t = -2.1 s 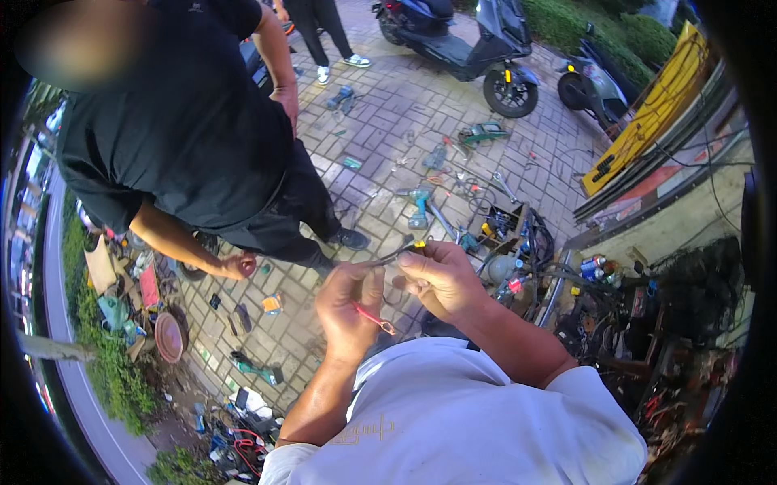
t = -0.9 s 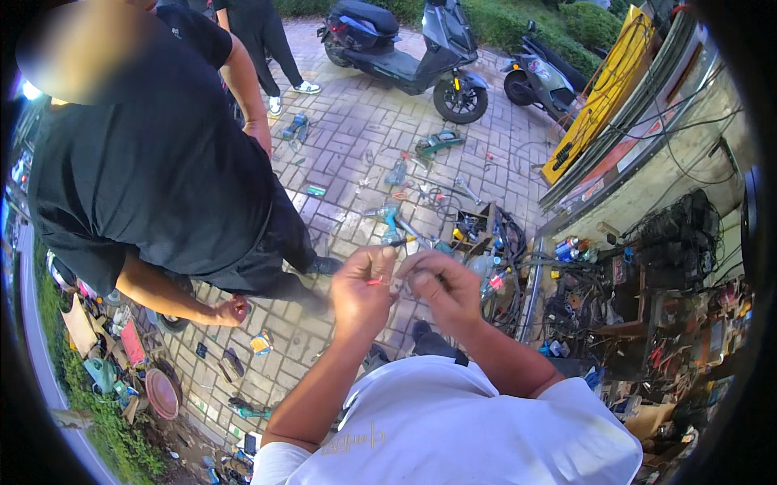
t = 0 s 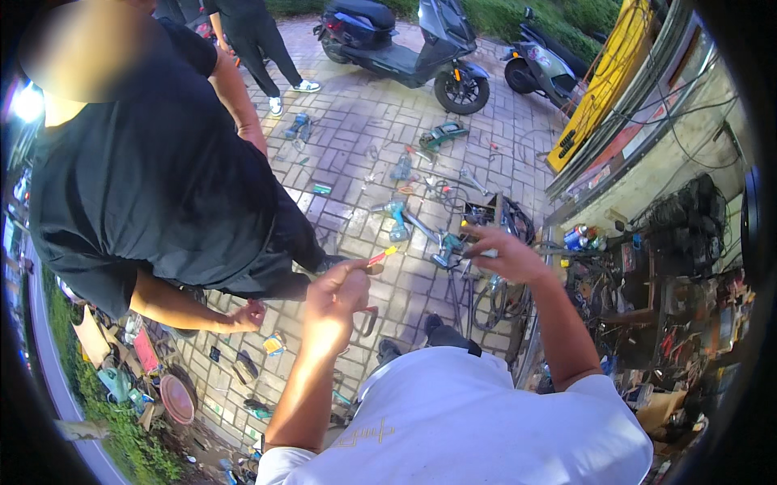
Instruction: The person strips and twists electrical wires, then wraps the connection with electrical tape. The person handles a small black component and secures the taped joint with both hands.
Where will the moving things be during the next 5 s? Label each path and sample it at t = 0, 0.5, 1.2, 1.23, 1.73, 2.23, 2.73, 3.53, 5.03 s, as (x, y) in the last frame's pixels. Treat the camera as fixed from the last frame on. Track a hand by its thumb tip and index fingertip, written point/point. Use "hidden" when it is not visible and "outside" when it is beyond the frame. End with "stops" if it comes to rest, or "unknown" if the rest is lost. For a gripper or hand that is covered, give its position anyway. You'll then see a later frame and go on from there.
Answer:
short red wire with ring terminals: (374, 262) (415, 273) (503, 297) (509, 297) (556, 331) (534, 346) (503, 358) (499, 360) (501, 340)
slim metal utility knife: (483, 253) (467, 292) (518, 273) (523, 272) hidden hidden hidden hidden hidden
left hand: (360, 273)/(375, 266) (408, 272)/(414, 266) (504, 313)/(500, 310) (510, 317)/(506, 315) (552, 329)/(554, 316) (531, 338)/(530, 338) (498, 353)/(498, 348) (498, 358)/(495, 348) (493, 347)/(488, 341)
right hand: (477, 259)/(481, 255) (456, 302)/(463, 299) (514, 287)/(518, 284) (519, 286)/(522, 282) (570, 320)/(559, 339) (541, 357)/(541, 363) (520, 352)/(503, 382) (512, 356)/(504, 390) (524, 323)/(510, 329)

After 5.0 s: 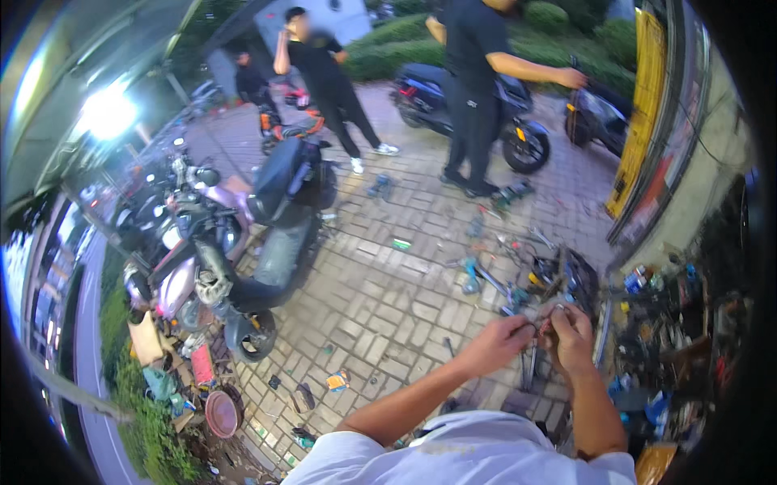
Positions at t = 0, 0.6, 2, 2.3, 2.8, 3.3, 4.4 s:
short red wire with ring terminals: (539, 325) (471, 375) (546, 472) (562, 478) (583, 480) (598, 436) (544, 369)
left hand: (532, 330)/(529, 329) (474, 346)/(479, 353) (574, 442)/(565, 450) (590, 448)/(581, 456) (597, 462)/(598, 457) (595, 437)/(598, 428) (552, 347)/(562, 343)
right hand: (557, 307)/(546, 315) (657, 326)/(643, 332) outside outside outside (607, 437)/(599, 435) (592, 408)/(596, 397)

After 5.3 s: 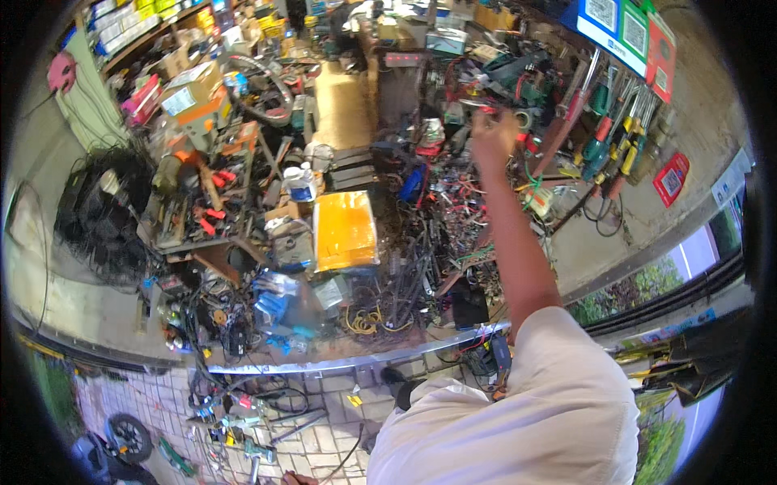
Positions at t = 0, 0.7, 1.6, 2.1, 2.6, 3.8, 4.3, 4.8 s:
short red wire with ring terminals: (330, 473) outside outside hidden hidden hidden hidden hidden
left hand: (294, 477)/(291, 469) outside outside unknown
right hand: (477, 112)/(500, 109) (389, 151)/(395, 140) outside unknown

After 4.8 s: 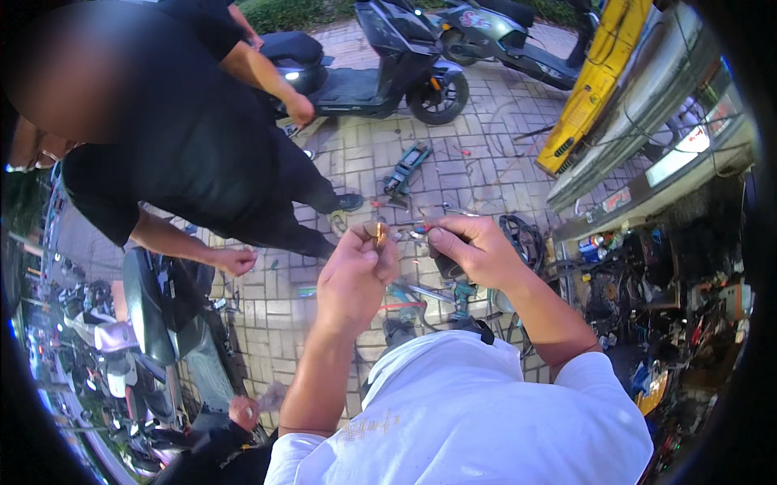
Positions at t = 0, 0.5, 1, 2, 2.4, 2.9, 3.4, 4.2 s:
short red wire with ring terminals: (391, 306) (420, 269) (401, 345) (426, 281) (421, 276) (433, 283) (437, 274) (440, 271)
long orange wire: (407, 226) (494, 213) (491, 217) (475, 221) (470, 215) (480, 209) (487, 205) (478, 214)
black electrical tape roll: (444, 259) (481, 272) (463, 291) (463, 292) (461, 281) (464, 305) (469, 303) (477, 274)
left hand: (376, 256)/(383, 227) (409, 266)/(407, 246) (412, 292)/(418, 272) (415, 286)/(419, 278) (413, 282)/(411, 272) (426, 278)/(427, 275) (430, 271)/(427, 270) (435, 261)/(437, 256)
right hand: (430, 239)/(423, 239) (455, 277)/(452, 262) (442, 297)/(435, 285) (439, 290)/(436, 275) (434, 276)/(432, 265) (434, 263)/(430, 272) (447, 272)/(436, 274) (455, 272)/(453, 263)

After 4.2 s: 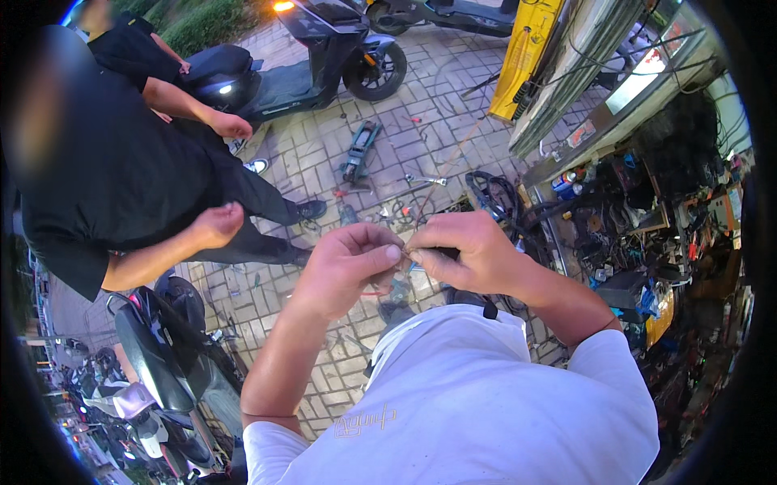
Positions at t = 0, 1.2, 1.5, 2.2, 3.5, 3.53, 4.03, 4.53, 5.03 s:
short red wire with ring terminals: (404, 261) (407, 276) (370, 331) (420, 276) (373, 332) (373, 332) (419, 274) (413, 285) (343, 249)
long orange wire: (435, 184) (433, 189) (435, 191) (442, 196) (459, 198) (459, 197) (467, 191) (469, 183) (463, 183)
black electrical tape roll: (444, 255) (453, 282) (458, 277) (459, 268) (437, 263) (437, 261) (457, 258) (462, 245) (476, 278)
left hand: (395, 251)/(397, 244) (406, 259)/(406, 249) (410, 260)/(412, 246) (415, 265)/(413, 240) (409, 261)/(400, 253) (410, 257)/(401, 251) (415, 246)/(417, 230) (422, 244)/(424, 218) (415, 247)/(420, 232)
right hand: (420, 259)/(415, 249) (435, 286)/(416, 263) (440, 284)/(422, 258) (437, 273)/(434, 261) (423, 272)/(419, 267) (423, 270)/(420, 265) (437, 258)/(439, 251) (443, 251)/(441, 249) (446, 255)/(434, 257)

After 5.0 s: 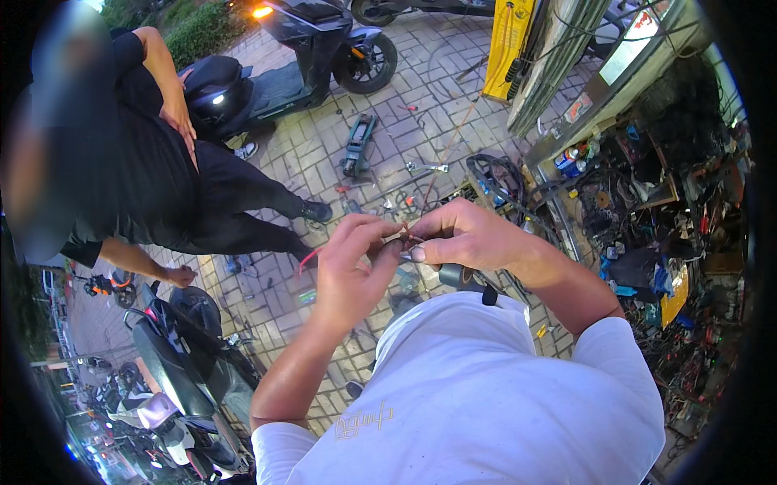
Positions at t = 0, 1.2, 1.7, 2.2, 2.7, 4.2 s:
short red wire with ring terminals: (316, 255) (410, 261) (410, 261) (409, 256) (420, 252) (402, 281)
long orange wire: (435, 176) (450, 163) (444, 175) (438, 175) (439, 175) (471, 162)
black electrical tape roll: (455, 275) (441, 272) (444, 276) (452, 249) (459, 247) (434, 236)
left hand: (390, 246)/(393, 231) (395, 245)/(399, 243) (395, 257)/(395, 250) (398, 260)/(399, 250) (407, 245)/(412, 239) (404, 231)/(391, 232)
right hand: (420, 254)/(410, 256) (419, 232)/(412, 231) (417, 240)/(410, 245) (423, 258)/(417, 248) (436, 256)/(436, 245) (418, 237)/(419, 229)

